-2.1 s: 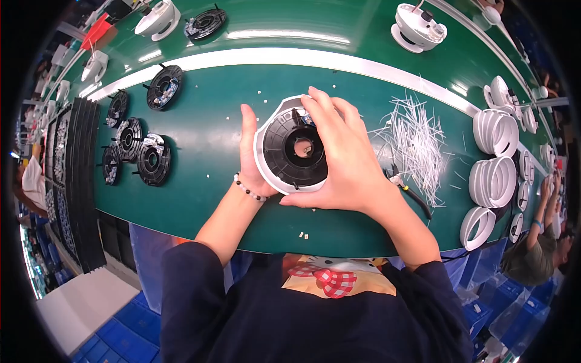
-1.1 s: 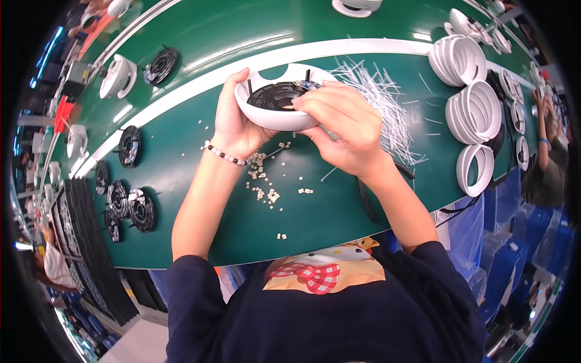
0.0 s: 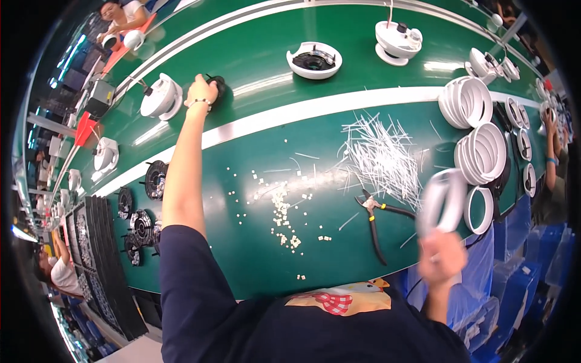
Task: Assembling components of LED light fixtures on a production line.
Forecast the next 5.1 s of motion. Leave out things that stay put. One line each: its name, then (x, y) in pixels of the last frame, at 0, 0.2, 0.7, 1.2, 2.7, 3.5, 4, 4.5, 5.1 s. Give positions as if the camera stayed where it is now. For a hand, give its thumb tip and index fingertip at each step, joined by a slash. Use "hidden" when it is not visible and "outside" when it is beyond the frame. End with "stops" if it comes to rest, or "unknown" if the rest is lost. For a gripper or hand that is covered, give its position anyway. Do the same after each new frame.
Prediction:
black disc with circuit board: (214, 89) (219, 92) (238, 92) (285, 136) (269, 156) (271, 158) (265, 131) (233, 81) (243, 78)
white plastic ring housing: (441, 205) (393, 221) (393, 208) (304, 134) (286, 143) (269, 162) (262, 129) (233, 82) (242, 78)
black and yellow cutting pliers: (376, 210) (376, 210) (376, 210) (376, 210) (376, 210) (376, 210) (376, 210) (376, 210) (394, 179)
left hand: (213, 83)/(200, 77) (219, 83)/(199, 76) (226, 100)/(227, 91) (249, 133)/(282, 123) (229, 133)/(274, 115) (227, 150)/(265, 128) (223, 126)/(243, 114) (208, 84)/(213, 82) (219, 62)/(212, 46)
right hand: (428, 236)/(431, 235) (376, 254)/(381, 242) (381, 240)/(418, 175) (296, 164)/(340, 105) (278, 184)/(314, 102) (258, 205)/(290, 124) (300, 199)/(324, 127) (381, 254)/(402, 205) (422, 185)/(414, 157)

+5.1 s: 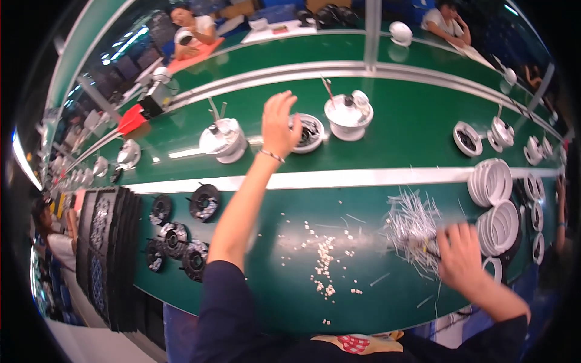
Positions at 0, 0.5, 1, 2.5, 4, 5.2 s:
black disc with circuit board: (205, 201) (205, 201) (205, 201) (205, 201) (205, 201) (218, 195)
white plastic ring housing: (492, 270) (492, 270) (492, 270) (492, 270) (492, 270) (402, 283)
black and yellow cutting pliers: (427, 248) (360, 84) (363, 90) (280, 102) (397, 292) (396, 283)
left hand: (296, 115)/(294, 98) (336, 112)/(332, 112) (348, 103)/(344, 103) (266, 122)/(264, 118) (361, 190)/(366, 178) (212, 192)/(203, 184)
right hand: (446, 255)/(444, 231) (381, 81)/(364, 73) (381, 87)/(369, 84) (303, 90)/(286, 86) (391, 305)/(408, 288) (392, 315)/(395, 307)

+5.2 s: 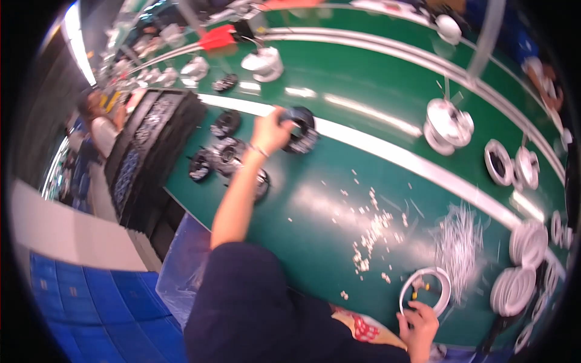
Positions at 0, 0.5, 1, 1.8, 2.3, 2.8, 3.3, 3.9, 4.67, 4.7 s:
black disc with circuit board: (298, 130) (357, 180) (396, 221) (370, 223) (373, 206) (398, 146) (431, 128) stops
white plastic ring housing: (425, 293) (424, 302) (406, 222) (370, 222) (372, 206) (400, 147) (431, 128) stops
black disc with circuit board: (258, 183) (258, 183) (258, 183) (258, 183) (258, 183) (258, 183) (258, 183) (258, 183) (274, 182) (274, 180)
white plastic ring housing: (519, 292) (519, 292) (519, 292) (519, 292) (519, 292) (519, 292) (519, 292) (518, 298) (436, 297) (437, 295)
left hand: (291, 125)/(285, 113) (348, 175)/(343, 164) (365, 225)/(393, 205) (326, 178)/(379, 196) (357, 198)/(379, 174) (372, 126)/(393, 132) (365, 91)/(364, 87) (198, 143)/(201, 137) (274, 184)/(267, 153) (274, 182)/(264, 152)
right hand: (400, 319)/(407, 313) (405, 316)/(451, 277) (373, 250)/(432, 203) (349, 254)/(395, 195) (350, 228)/(409, 191) (452, 267)/(471, 245) (488, 327)/(503, 323) (522, 305)/(524, 304) (434, 323)/(446, 313) (437, 320)/(449, 309)

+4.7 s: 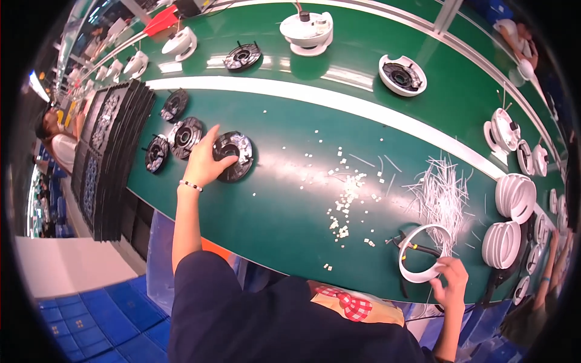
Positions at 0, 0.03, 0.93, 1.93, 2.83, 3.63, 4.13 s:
black disc with circuit board: (232, 156) (232, 154) (404, 132) (402, 171) (400, 170) (302, 55) (348, 42)
white plastic ring housing: (425, 253) (426, 251) (442, 245) (417, 173) (399, 170) (302, 55) (348, 42)
black and yellow cutting pliers: (407, 247) (407, 247) (407, 247) (407, 247) (407, 247) (407, 247) (420, 262)
left hand: (233, 158)/(221, 127) (233, 156)/(218, 126) (374, 113)/(375, 98) (378, 120)/(412, 146) (368, 112)/(407, 138) (269, 49)/(280, 49) (304, 24)/(281, 4)
right hand: (428, 280)/(439, 269) (430, 277)/(441, 265) (415, 259)/(473, 233) (390, 202)/(444, 146) (381, 211)/(419, 134) (393, 290)/(436, 244) (437, 277)/(444, 251)

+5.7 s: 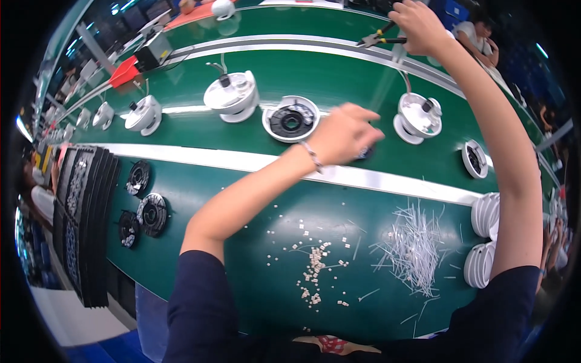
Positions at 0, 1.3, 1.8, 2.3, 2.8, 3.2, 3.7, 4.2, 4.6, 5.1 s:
black disc with circuit board: (363, 148) (363, 148) (400, 150) (396, 152) (267, 178) (288, 195) (324, 214) (328, 220) (330, 220) (339, 239)
white plastic ring housing: (484, 264) (484, 264) (484, 264) (484, 264) (491, 262) (473, 275) (402, 298) (400, 279) (380, 249) (368, 252)
black and yellow cutting pliers: (380, 37) (284, 51) (432, 256) (380, 298) (388, 302) stops
left hand: (377, 134)/(376, 133) (248, 60)/(247, 58) (408, 139)/(410, 125) (399, 145)/(397, 133) (252, 176)/(253, 156) (274, 196)/(274, 172) (306, 210)/(312, 190) (310, 214)/(318, 196) (312, 215)/(320, 197) (327, 228)/(336, 211)
right hand: (406, 39)/(404, 26) (310, 44)/(308, 35) (425, 269)/(446, 246) (367, 315)/(390, 296) (480, 275)/(494, 271) (458, 287)/(461, 291) (384, 320)/(426, 272) (388, 304)/(434, 254) (361, 278)/(410, 234) (351, 296)/(421, 224)

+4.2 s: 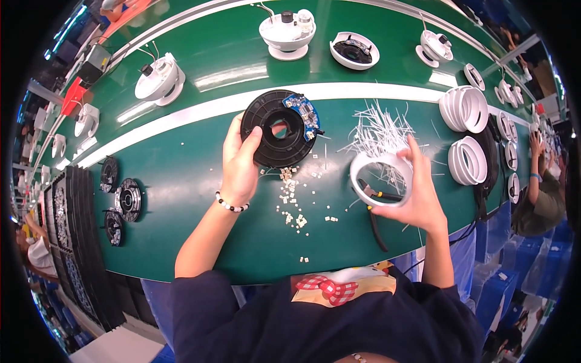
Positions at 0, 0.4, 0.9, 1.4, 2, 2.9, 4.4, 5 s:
black disc with circuit board: (280, 128) (282, 130) (298, 146) (295, 165) (299, 171) (309, 160) (297, 146) (295, 153)
white plastic ring housing: (381, 180) (351, 156) (331, 148) (311, 145) (306, 171) (316, 160) (340, 146) (313, 143)
left hand: (259, 125)/(263, 108) (262, 126)/(266, 110) (280, 135)/(288, 120) (261, 123)/(312, 127) (260, 125)/(308, 131) (271, 134)/(307, 131) (283, 138)/(298, 134) (259, 121)/(304, 122)
right hand: (378, 208)/(406, 141) (341, 189)/(374, 129) (327, 195)/(373, 100) (314, 200)/(354, 86) (322, 215)/(325, 107) (328, 206)/(338, 91) (344, 201)/(368, 81) (312, 197)/(334, 95)

